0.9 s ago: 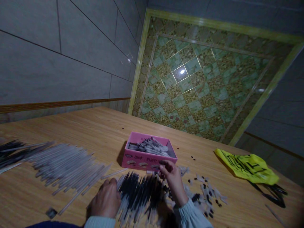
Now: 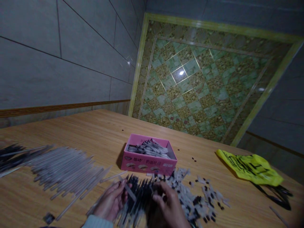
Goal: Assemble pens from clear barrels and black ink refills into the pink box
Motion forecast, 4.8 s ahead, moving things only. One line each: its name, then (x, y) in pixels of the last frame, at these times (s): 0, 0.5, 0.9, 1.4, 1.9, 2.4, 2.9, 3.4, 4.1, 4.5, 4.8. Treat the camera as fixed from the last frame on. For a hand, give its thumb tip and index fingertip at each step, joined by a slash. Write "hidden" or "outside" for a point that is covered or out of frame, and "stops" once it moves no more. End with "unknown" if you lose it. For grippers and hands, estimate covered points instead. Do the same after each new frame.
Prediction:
clear pen barrel: (127, 189) (129, 188) (130, 190) (123, 188) (123, 188) (124, 189) (127, 188) (127, 189) (134, 190) stops
left hand: (127, 185)/(127, 181) (127, 189)/(128, 185) (130, 190)/(129, 187) (129, 190)/(130, 186) (129, 190)/(129, 185) (130, 190)/(130, 186) (131, 190)/(130, 187) (131, 191)/(131, 187) (135, 191)/(132, 187) stops
right hand: (156, 197)/(153, 189) (167, 194)/(165, 193) (162, 198)/(160, 198) (164, 187)/(161, 184) (172, 200)/(166, 198) (170, 199)/(166, 196) (159, 194)/(158, 192) (166, 206)/(164, 204) (155, 197)/(155, 191) (157, 195)/(155, 190) (153, 197)/(154, 194)

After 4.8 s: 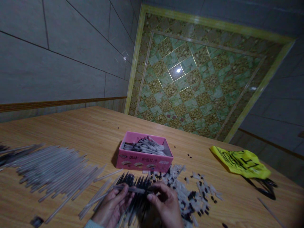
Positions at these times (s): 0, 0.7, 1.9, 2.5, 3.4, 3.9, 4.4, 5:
clear pen barrel: (129, 189) (130, 189) (130, 190) (124, 189) (137, 196) (141, 199) stops
small pen cap: hidden hidden hidden hidden (162, 179) (156, 189) (155, 193) (153, 195)
left hand: (130, 189)/(127, 186) (134, 189)/(126, 186) (132, 187)/(125, 186) (128, 184)/(130, 181) (137, 193)/(138, 197) (139, 196)/(140, 208) (140, 199)/(138, 200) (139, 202)/(141, 203)
right hand: (149, 195)/(149, 192) (148, 196)/(147, 194) (147, 193)/(148, 208) (169, 191)/(167, 192) (164, 178)/(160, 176) (155, 189)/(152, 189) (151, 192)/(152, 195) (152, 190)/(153, 195)

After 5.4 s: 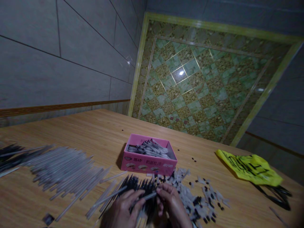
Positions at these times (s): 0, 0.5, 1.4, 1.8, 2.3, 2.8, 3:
clear pen barrel: (144, 199) (157, 152) hidden hidden hidden hidden hidden
left hand: (140, 199)/(143, 191) (109, 196)/(117, 184) (119, 187)/(124, 181) (123, 187)/(127, 183) (123, 186)/(127, 181) (124, 187)/(128, 183) (125, 187)/(129, 184)
right hand: (156, 187)/(158, 191) (167, 148)/(169, 147) (163, 184)/(163, 175) (163, 193)/(159, 192) (169, 202)/(167, 201) (171, 205)/(169, 205) (173, 207)/(172, 209)

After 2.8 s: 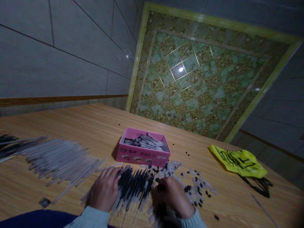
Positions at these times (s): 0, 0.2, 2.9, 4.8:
left hand: (118, 175)/(122, 172) (120, 175)/(123, 172) (127, 177)/(121, 176) (127, 181)/(126, 173)
right hand: (162, 192)/(160, 192) (164, 194)/(163, 195) (145, 199)/(139, 200) unknown

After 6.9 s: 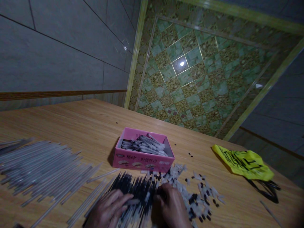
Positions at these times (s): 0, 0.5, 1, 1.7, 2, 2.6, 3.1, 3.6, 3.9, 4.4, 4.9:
clear pen barrel: (123, 203) (124, 204) (123, 205) (124, 204) (124, 204) (123, 206) (124, 206) (123, 207) (120, 200) (122, 197) (124, 195)
left hand: (124, 208)/(134, 196) (125, 208)/(135, 196) (125, 209)/(136, 198) (125, 207)/(134, 196) (125, 208)/(134, 197) (124, 209)/(135, 199) (124, 209)/(136, 198) (124, 210)/(135, 201) (123, 205)/(132, 196) (122, 197)/(124, 195) (124, 192)/(123, 191)
right hand: (161, 198)/(157, 198) (145, 205)/(142, 203) (143, 206)/(141, 205) (145, 202)/(145, 200) (142, 205)/(143, 202) (142, 204)/(141, 207) (142, 205)/(142, 212) (142, 204)/(143, 214) (161, 191)/(158, 194) (171, 194)/(164, 193) (162, 193)/(155, 187)

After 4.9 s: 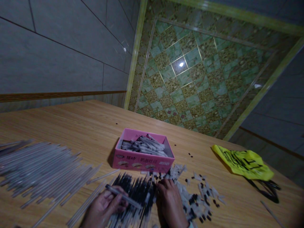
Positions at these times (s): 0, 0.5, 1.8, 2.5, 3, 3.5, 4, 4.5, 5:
clear pen barrel: (123, 196) (123, 196) (124, 197) (121, 204) (120, 201) (125, 196) (154, 146) hidden hidden
small pen cap: hidden (160, 184) (144, 203) (144, 211) (141, 208) (142, 203) hidden hidden hidden
bunch of clear pen barrels: hidden hidden hidden (77, 183) (77, 183) (77, 183) (77, 183) (77, 186) (102, 197)
left hand: (124, 193)/(123, 192) (123, 192)/(122, 190) (124, 193)/(120, 196) (123, 200)/(118, 201) (121, 195)/(116, 197) (122, 193)/(121, 193) (125, 197)/(126, 197) (90, 179)/(83, 170) (102, 200)/(106, 192)
right hand: (162, 194)/(155, 188) (160, 187)/(158, 184) (143, 204)/(144, 205) (144, 210)/(146, 212) (140, 209)/(140, 211) (145, 195)/(144, 198) (163, 151)/(163, 148) (168, 172)/(166, 164) (169, 193)/(166, 182)

